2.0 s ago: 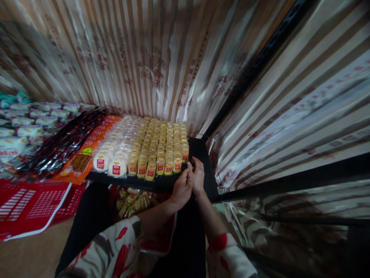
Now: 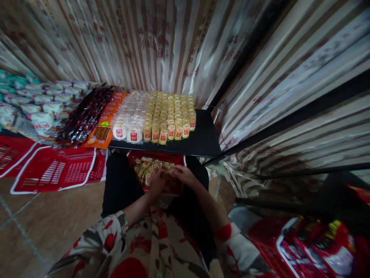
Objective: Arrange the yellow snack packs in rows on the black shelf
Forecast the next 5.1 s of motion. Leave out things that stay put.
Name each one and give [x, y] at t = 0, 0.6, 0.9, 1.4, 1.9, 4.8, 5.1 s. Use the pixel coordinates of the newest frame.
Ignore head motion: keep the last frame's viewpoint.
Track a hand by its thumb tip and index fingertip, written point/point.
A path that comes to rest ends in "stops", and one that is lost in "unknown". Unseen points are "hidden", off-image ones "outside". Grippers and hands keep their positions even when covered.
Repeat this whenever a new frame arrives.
yellow snack pack with red label: [168, 172] [177, 167] [190, 158] [197, 137] [192, 130] stops
left hand: [165, 177]/[166, 173] [174, 172]/[172, 171] [183, 167]/[185, 163] [195, 152]/[198, 146] [196, 141]/[196, 135] unknown
right hand: [172, 171]/[169, 169] [180, 170]/[179, 166] [194, 161]/[193, 155] [203, 138]/[202, 132] [196, 131]/[197, 125] [157, 179]/[155, 174] [164, 180]/[163, 172]

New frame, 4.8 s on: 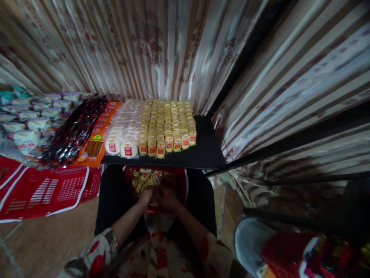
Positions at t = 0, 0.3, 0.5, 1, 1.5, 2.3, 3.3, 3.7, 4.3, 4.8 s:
yellow snack pack with red label: hidden hidden hidden [185, 181] [187, 172] [196, 146] [193, 141] stops
right hand: [156, 196]/[153, 190] [163, 199]/[163, 188] [170, 198]/[166, 188] [188, 180]/[185, 174] [194, 174]/[191, 167] [198, 149]/[198, 144] [196, 143]/[196, 136] [197, 144]/[198, 142] [203, 139]/[200, 135] [202, 131]/[199, 127]

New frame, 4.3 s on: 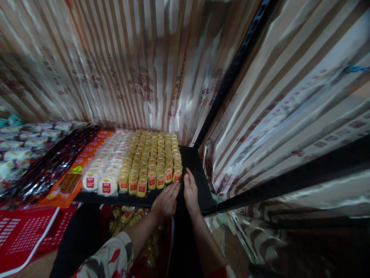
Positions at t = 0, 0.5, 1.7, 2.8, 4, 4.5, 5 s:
left hand: [173, 200]/[180, 185] [175, 197]/[180, 184] [176, 195]/[180, 183] [177, 196]/[181, 184] [121, 238]/[118, 238] [119, 244]/[122, 241] [134, 238]/[138, 226]
right hand: [186, 175]/[184, 169] [184, 166]/[183, 160] [184, 149]/[176, 147] [190, 143]/[184, 141] [128, 248]/[126, 248] [134, 246]/[130, 249] [144, 243]/[143, 233]

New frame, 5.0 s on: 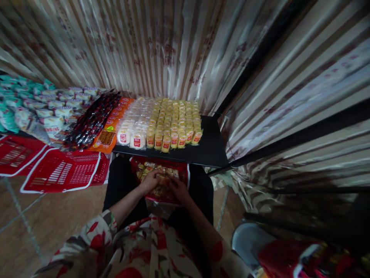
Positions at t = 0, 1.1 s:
yellow snack pack with red label: [164, 178] [198, 161]
left hand: [161, 179]/[163, 173] [196, 161]/[202, 155]
right hand: [169, 183]/[167, 178] [203, 166]/[201, 159]

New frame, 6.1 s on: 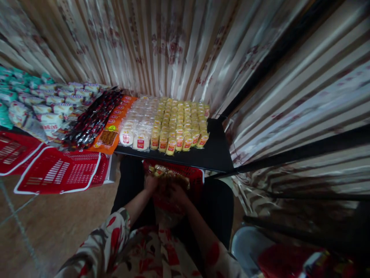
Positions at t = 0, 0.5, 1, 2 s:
right hand: [170, 190]/[165, 187] [167, 193]/[163, 191] [166, 189]/[164, 182] [194, 193]/[195, 180]

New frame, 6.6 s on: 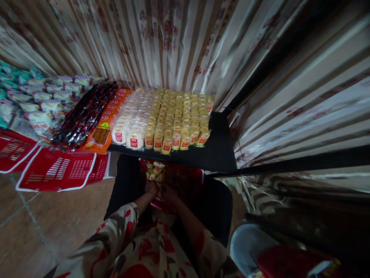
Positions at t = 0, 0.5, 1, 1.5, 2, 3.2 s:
yellow snack pack with red label: hidden hidden [183, 183] [214, 157] [226, 114] [214, 111]
right hand: [161, 190]/[157, 184] [171, 181]/[169, 178] [190, 186]/[188, 180] [218, 160]/[218, 149] [229, 117]/[230, 112] [213, 116]/[213, 109]

